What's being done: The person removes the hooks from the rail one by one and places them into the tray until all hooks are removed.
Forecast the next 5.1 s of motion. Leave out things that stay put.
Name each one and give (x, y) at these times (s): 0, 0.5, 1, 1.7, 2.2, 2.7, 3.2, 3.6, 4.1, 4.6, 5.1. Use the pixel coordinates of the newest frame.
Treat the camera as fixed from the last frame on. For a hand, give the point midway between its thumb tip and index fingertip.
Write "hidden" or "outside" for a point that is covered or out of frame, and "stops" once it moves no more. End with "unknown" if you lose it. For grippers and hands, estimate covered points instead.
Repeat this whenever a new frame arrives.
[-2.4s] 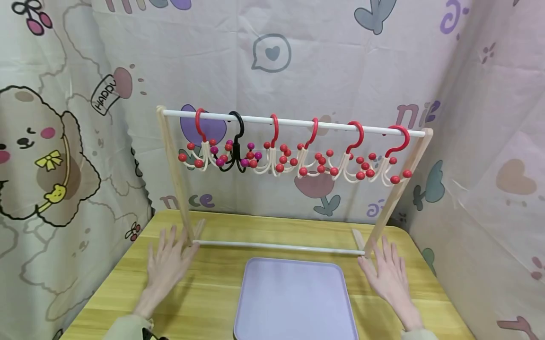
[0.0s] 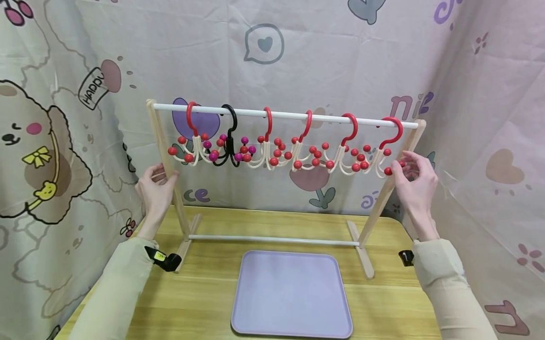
red and cream multi-prong hook: (380, 152) (380, 152) (379, 152) (380, 152) (382, 149) (385, 146) (387, 149) (391, 157) (391, 172) (385, 190) (352, 215)
right hand: (396, 156) (394, 143) (391, 138) (391, 138) (395, 136) (398, 134) (403, 138) (408, 151) (410, 171) (400, 192) (363, 216)

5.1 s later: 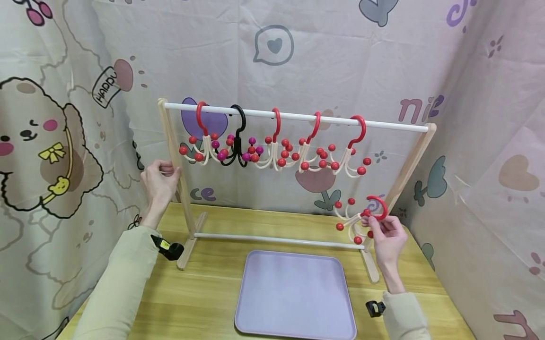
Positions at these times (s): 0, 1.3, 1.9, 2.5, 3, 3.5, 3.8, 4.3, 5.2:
red and cream multi-prong hook: (359, 217) (295, 246) (277, 255) (265, 262) stops
right hand: (370, 219) (301, 244) (280, 251) (266, 255) (263, 254) (264, 254) (264, 254) (266, 250) (283, 233)

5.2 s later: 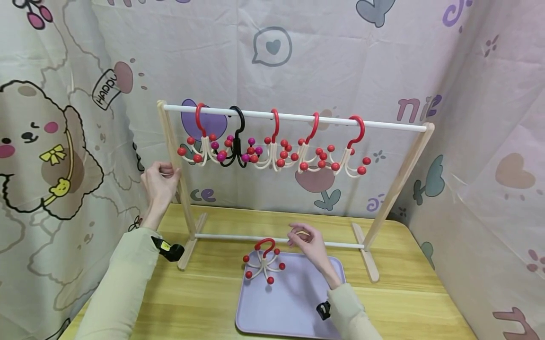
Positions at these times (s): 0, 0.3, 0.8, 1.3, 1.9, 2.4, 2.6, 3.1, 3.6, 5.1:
right hand: (283, 233) (289, 227) (302, 213) (318, 200) (336, 180) (345, 167) (350, 160) (361, 145) (361, 136) (361, 135)

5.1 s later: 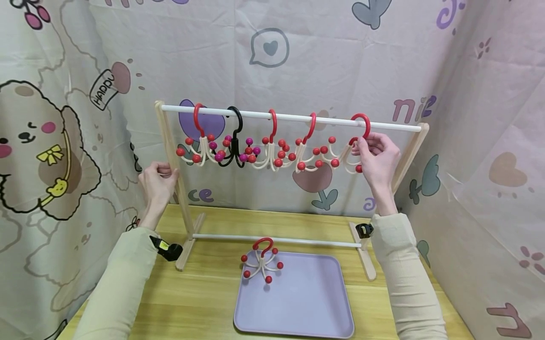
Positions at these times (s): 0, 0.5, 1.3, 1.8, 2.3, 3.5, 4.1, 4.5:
red and cream multi-prong hook: (347, 149) (351, 144) (353, 160) (348, 178) (336, 201) (314, 243) (303, 254) (298, 259)
right hand: (358, 135) (365, 134) (367, 155) (363, 175) (349, 198) (322, 241) (309, 252) (303, 257)

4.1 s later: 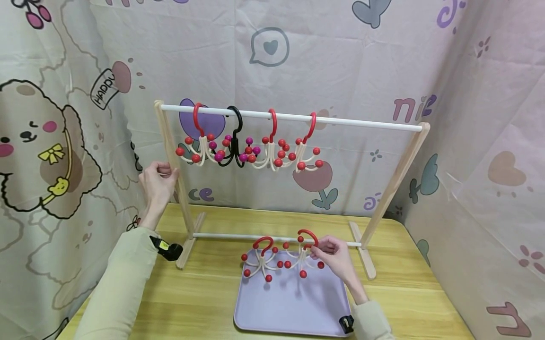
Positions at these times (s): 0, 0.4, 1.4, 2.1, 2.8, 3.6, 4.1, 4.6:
red and cream multi-prong hook: (303, 253) (298, 258) (294, 263) stops
right hand: (309, 251) (303, 256) (297, 263) (297, 263) (297, 262) (299, 253) (302, 243) (304, 224)

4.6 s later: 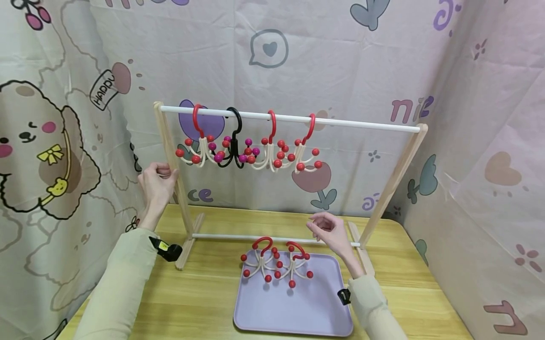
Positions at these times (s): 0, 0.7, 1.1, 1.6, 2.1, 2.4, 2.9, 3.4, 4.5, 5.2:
red and cream multi-prong hook: (301, 147) (301, 147) (301, 147) (301, 147) (301, 147) (301, 147) (302, 147) (304, 146) (309, 137) (320, 138)
right hand: (304, 225) (312, 194) (317, 179) (317, 155) (308, 139) (304, 136) (301, 135) (303, 135) (313, 130) (328, 133)

